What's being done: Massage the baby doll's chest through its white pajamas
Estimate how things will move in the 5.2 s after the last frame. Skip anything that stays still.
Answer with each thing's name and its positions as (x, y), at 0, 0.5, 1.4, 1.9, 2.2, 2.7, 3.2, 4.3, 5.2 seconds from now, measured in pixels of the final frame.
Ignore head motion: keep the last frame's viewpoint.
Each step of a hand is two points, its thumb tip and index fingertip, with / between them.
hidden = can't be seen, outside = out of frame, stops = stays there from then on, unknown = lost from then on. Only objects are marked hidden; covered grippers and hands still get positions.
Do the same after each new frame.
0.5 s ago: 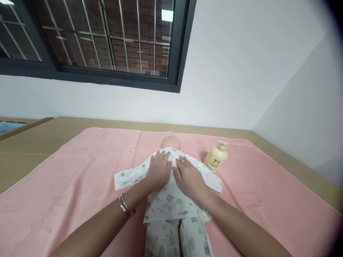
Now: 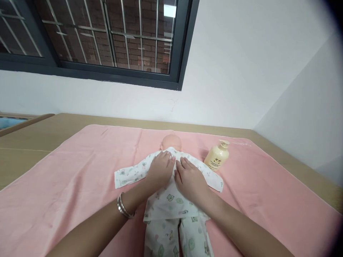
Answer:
left hand: (173, 159)/(175, 160) (171, 160)/(170, 152) (173, 164)/(171, 155) (169, 158)/(172, 155) (173, 170)/(174, 158) (168, 160)/(167, 152) (170, 164)/(172, 153) (170, 164)/(171, 154) (168, 160)/(168, 154)
right hand: (178, 169)/(176, 159) (179, 160)/(181, 151) (181, 161)/(181, 150) (177, 172)/(173, 158) (182, 159)/(180, 150) (178, 167)/(175, 162) (182, 159)/(181, 152) (182, 160)/(182, 152) (174, 166)/(174, 156)

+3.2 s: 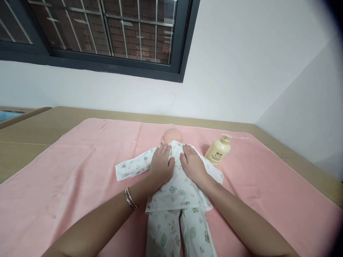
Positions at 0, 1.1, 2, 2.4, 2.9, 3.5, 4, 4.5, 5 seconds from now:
right hand: (182, 153)/(181, 145) (182, 154)/(182, 146) (175, 160)/(175, 150) (179, 152)/(176, 147) (178, 151)/(175, 154) (177, 156)/(178, 147) (182, 157)/(182, 143) (176, 162)/(173, 149) (174, 164)/(171, 151)

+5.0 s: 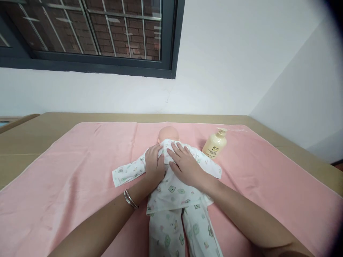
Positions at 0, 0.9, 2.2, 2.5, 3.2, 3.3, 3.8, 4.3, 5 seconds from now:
left hand: (161, 154)/(163, 147) (207, 118)/(214, 127) (195, 152)/(201, 142) unknown
right hand: (172, 163)/(168, 149) (231, 140)/(222, 126) (179, 191)/(176, 162) (195, 163)/(181, 148) (179, 213)/(184, 180) (179, 194)/(184, 169) (169, 164)/(160, 151) (170, 166)/(162, 155) (171, 159)/(168, 148)

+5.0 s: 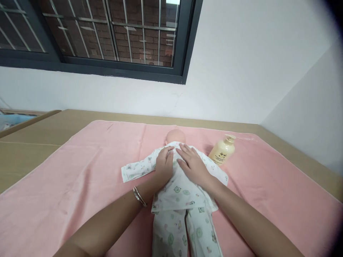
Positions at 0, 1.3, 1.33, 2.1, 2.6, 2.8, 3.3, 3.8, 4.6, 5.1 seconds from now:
left hand: (171, 152)/(174, 148) (176, 158)/(176, 150) (176, 159)/(177, 151) (174, 154)/(175, 148) (174, 155)/(173, 146) (176, 156)/(175, 149) (178, 156)/(176, 149) (174, 153)/(175, 148) (175, 156)/(176, 150) (172, 153)/(172, 146)
right hand: (179, 160)/(175, 150) (181, 155)/(182, 145) (182, 154)/(182, 145) (182, 156)/(183, 146) (184, 157)/(186, 149) (184, 156)/(185, 148) (183, 159)/(183, 149) (183, 156)/(181, 147) (184, 155)/(182, 146) (180, 168)/(179, 155)

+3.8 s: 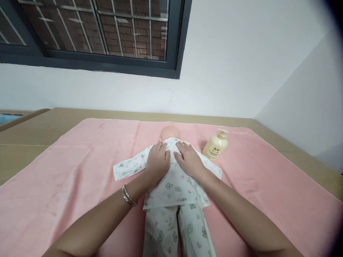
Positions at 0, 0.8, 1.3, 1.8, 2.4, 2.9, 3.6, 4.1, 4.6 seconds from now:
left hand: (167, 150)/(168, 145) (168, 154)/(169, 147) (165, 150)/(165, 143) (173, 160)/(172, 152) (167, 152)/(169, 145) (164, 152)/(165, 143) (164, 152)/(165, 144) (164, 151)/(165, 144) (181, 166)/(183, 155)
right hand: (176, 153)/(174, 144) (177, 152)/(175, 143) (173, 165)/(172, 152) (178, 152)/(177, 142) (175, 154)/(175, 144) (175, 158)/(170, 145) (171, 161)/(169, 147) (169, 164)/(165, 151) (198, 178)/(188, 154)

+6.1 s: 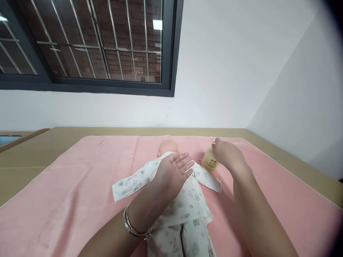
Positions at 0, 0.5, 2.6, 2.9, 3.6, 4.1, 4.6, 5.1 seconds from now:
left hand: (180, 154)/(189, 153) (162, 150)/(168, 146) (184, 163)/(203, 163) (165, 155)/(170, 150) (160, 161)/(162, 155) (163, 163)/(162, 154) (164, 164)/(166, 156) (169, 168)/(169, 159)
right hand: (216, 144)/(217, 147) (208, 151)/(209, 149) (176, 185)/(171, 156) (179, 163)/(176, 147) (170, 178)/(168, 164) (169, 181)/(161, 168) (171, 177)/(173, 163) (175, 164)/(176, 154)

